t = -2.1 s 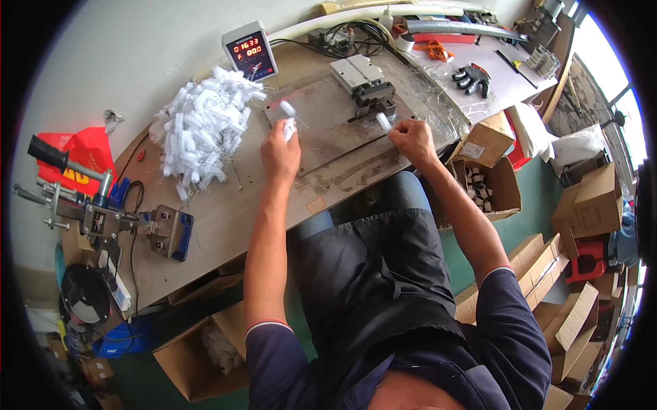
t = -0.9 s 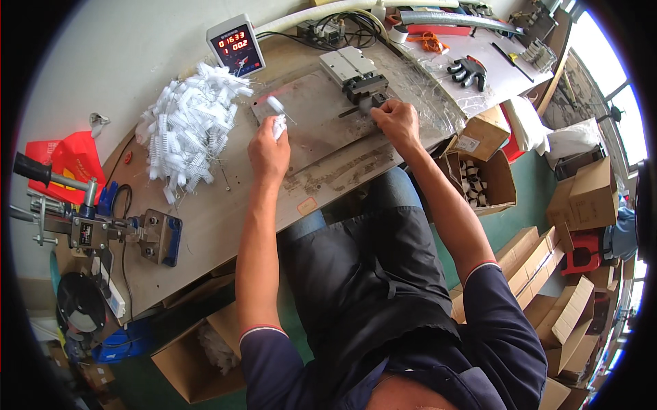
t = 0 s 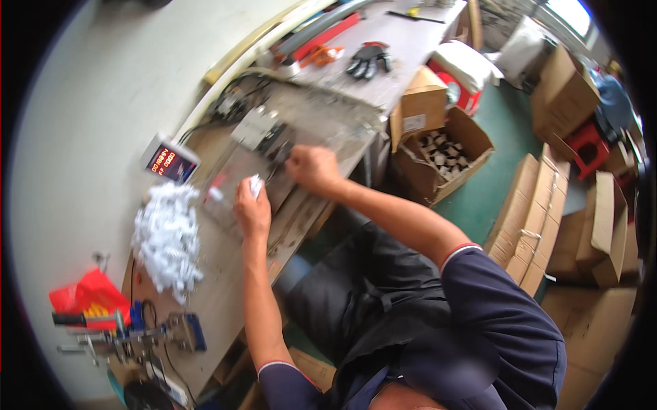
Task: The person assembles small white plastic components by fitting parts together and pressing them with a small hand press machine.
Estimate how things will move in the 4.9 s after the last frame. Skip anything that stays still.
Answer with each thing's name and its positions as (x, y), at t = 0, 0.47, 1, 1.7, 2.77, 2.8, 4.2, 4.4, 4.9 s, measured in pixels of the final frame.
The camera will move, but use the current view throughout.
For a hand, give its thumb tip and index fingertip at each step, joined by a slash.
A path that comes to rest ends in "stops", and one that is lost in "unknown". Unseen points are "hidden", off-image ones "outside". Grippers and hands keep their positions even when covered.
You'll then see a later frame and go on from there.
bunch of small white brushes: (256, 186) (274, 178) (215, 209) (196, 228) (204, 221) (204, 220) (217, 215) (224, 204) (255, 179)
small white wire-stem brush: (279, 159) (279, 159) (219, 181) hidden hidden hidden (212, 195) (225, 186) (256, 163)
small white wire-stem brush: (216, 194) (216, 194) (216, 194) (216, 194) (292, 156) (292, 155) (280, 153) (280, 153) (286, 152)
left hand: (259, 185)/(253, 180) (272, 180)/(268, 171) (227, 199)/(226, 192) (199, 222)/(198, 219) (210, 217)/(210, 212) (210, 217)/(210, 212) (221, 211)/(220, 207) (232, 201)/(229, 200) (264, 172)/(259, 177)
right hand: (289, 161)/(296, 163) (288, 164)/(295, 164) (291, 161)/(299, 160) (234, 195)/(242, 189) (304, 163)/(309, 162) (304, 162)/(309, 161) (291, 162)/(299, 161) stops

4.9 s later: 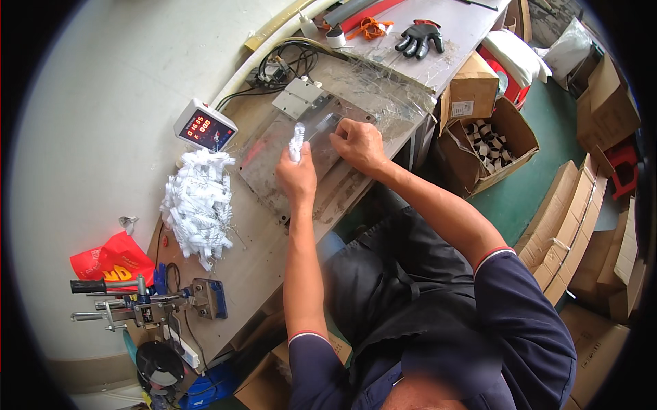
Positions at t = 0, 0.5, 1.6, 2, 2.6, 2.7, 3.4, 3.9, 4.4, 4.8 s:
bunch of small white brushes: (296, 150) (315, 180) (303, 274) (278, 376) hidden hidden hidden hidden hidden hidden
small white wire-stem brush: (299, 133) (323, 168) (302, 264) hidden hidden hidden hidden hidden hidden hidden
small white wire-stem brush: (331, 125) (325, 137) (343, 117) (328, 148) (264, 271) (269, 276) (206, 305) (197, 295) stops
hand press lever with black grip: (88, 286) (88, 286) hidden hidden hidden hidden hidden hidden hidden (167, 286)
left hand: (307, 143)/(301, 148) (308, 170)/(307, 160) (299, 272)/(288, 271) (282, 367)/(267, 371) (281, 283)/(284, 276) (282, 285)/(283, 279) (208, 313)/(208, 307) (197, 303)/(197, 298) stops
right hand: (334, 137)/(341, 136) (334, 126)/(337, 136) (343, 121)/(348, 127) (330, 154)/(338, 161) (270, 275)/(274, 273) (267, 272)/(270, 270) (180, 267)/(179, 259) (92, 284)/(89, 253) (87, 313)/(109, 306) (182, 288)/(175, 290)

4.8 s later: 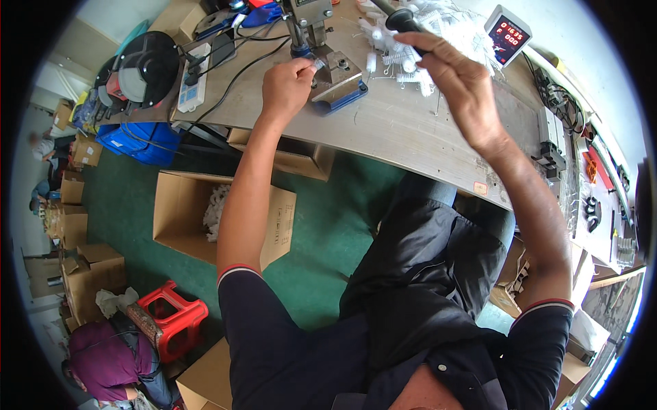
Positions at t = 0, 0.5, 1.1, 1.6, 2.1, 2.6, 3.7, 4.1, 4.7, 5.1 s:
small white wire-stem brush: (317, 65) (311, 67) (303, 69) (300, 68) (231, 167) hidden hidden hidden hidden hidden
hand press lever with black grip: (408, 28) (396, 49) (388, 57) (388, 56) (404, 33) hidden hidden hidden hidden hidden
small white wire-stem brush: hidden hidden hidden hidden hidden hidden hidden (564, 137) (564, 137) (549, 147)
left hand: (314, 67)/(314, 66) (306, 69)/(306, 66) (301, 70)/(298, 66) (300, 67)/(298, 65) (233, 172)/(229, 169) (303, 171)/(302, 158) (433, 48)/(415, 36) (466, 71)/(447, 49) (399, 73)/(401, 65) (499, 125)/(507, 119)
right hand: (430, 58)/(405, 41) (398, 82)/(382, 72) (381, 92)/(370, 77) (381, 92)/(370, 77) (403, 75)/(393, 61) (462, 104)/(466, 75) (512, 163)/(516, 161) stops

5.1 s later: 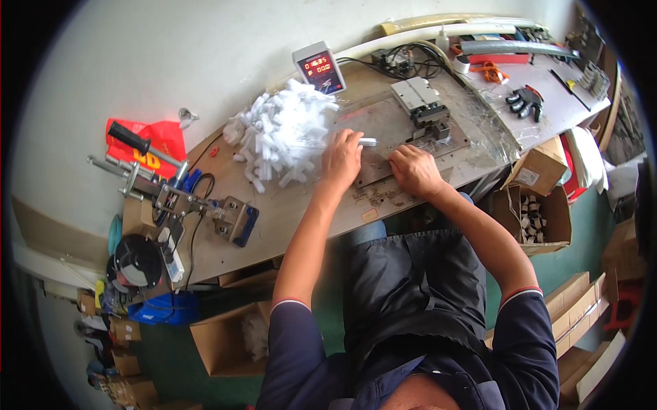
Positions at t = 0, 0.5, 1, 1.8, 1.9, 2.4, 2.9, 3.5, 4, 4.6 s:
small white wire-stem brush: (366, 141) (389, 133) (410, 137) (428, 144) (435, 138) (432, 132) (429, 133) (430, 127) (436, 128) (448, 133)
left hand: (361, 147)/(362, 135) (380, 145)/(378, 136) (381, 130)/(383, 129) (403, 131)/(407, 128) (385, 126)/(386, 124) (384, 130)/(384, 126) (384, 129)/(384, 127) (392, 129)/(389, 129) (408, 139)/(404, 138) (406, 145)/(404, 146)
right hand: (394, 164)/(395, 162) (395, 161)/(398, 156) (398, 162)/(400, 161) (431, 160)/(433, 163) (437, 154)/(439, 156) (439, 146)/(441, 149) (438, 144)/(442, 148) (434, 141)/(439, 146) (431, 140)/(437, 145) (441, 138)/(438, 132)

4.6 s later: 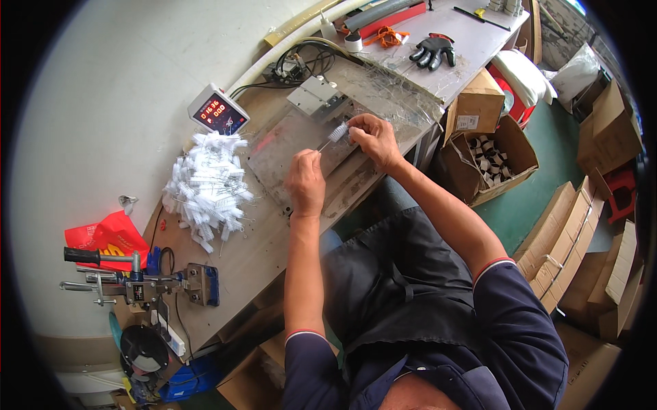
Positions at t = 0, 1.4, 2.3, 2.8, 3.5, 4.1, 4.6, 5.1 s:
small white wire-stem brush: (339, 132) (337, 147) (217, 219) (218, 205) (258, 199) (286, 161) (295, 153) (301, 145)
small white wire-stem brush: hidden hidden hidden hidden (260, 188) (314, 156) (322, 153) (346, 131)
left hand: (318, 154)/(316, 156) (331, 155)/(327, 151) (220, 212)/(212, 215) (226, 204)/(212, 205) (271, 189)/(274, 191) (302, 152)/(307, 150) (316, 149)/(315, 150) (310, 142)/(309, 142)
right hand: (353, 130)/(349, 124) (346, 137)/(338, 137) (340, 145)/(335, 141) (341, 145)/(336, 141) (326, 169)/(324, 165) (335, 168)/(337, 174) (338, 164)/(343, 172) (355, 141)/(359, 142)

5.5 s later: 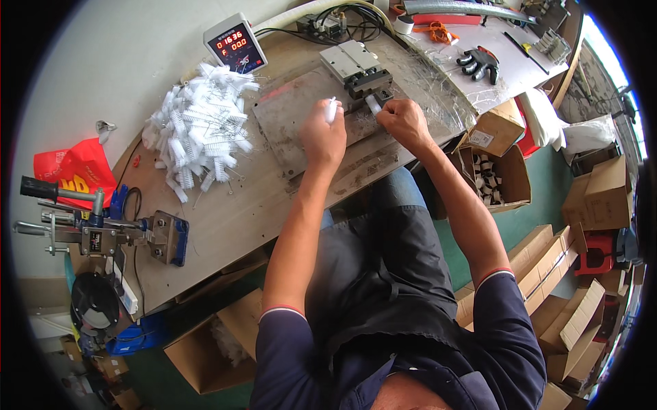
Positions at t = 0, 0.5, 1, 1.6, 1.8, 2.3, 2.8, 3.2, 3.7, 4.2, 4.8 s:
small white wire-stem brush: (332, 110) (334, 111) (332, 111) (330, 112) (345, 115) (344, 113) (305, 118) (304, 114) (303, 105) (342, 123) (329, 115)
small white wire-stem brush: (374, 105) (375, 105) (373, 104) (370, 99) (369, 100) (364, 99) (358, 111) (353, 109) (357, 112) (360, 122) (358, 112)
left hand: (339, 106)/(335, 105) (340, 106)/(336, 105) (337, 106)/(335, 105) (333, 109)/(330, 103) (345, 115)/(343, 107) (341, 115)/(338, 108) (323, 112)/(326, 119) (321, 110)/(323, 120) (321, 106)/(328, 126) (346, 120)/(344, 117) (340, 115)/(338, 125)
right hand: (381, 115)/(387, 120) (383, 115)/(384, 119) (382, 116)/(384, 119) (377, 110)/(381, 115) (375, 111)/(381, 116) (376, 108)/(380, 111) (373, 115)/(371, 104) (366, 121)/(364, 116) (367, 119)/(365, 103) (368, 111)/(365, 116) (369, 114)/(363, 115)

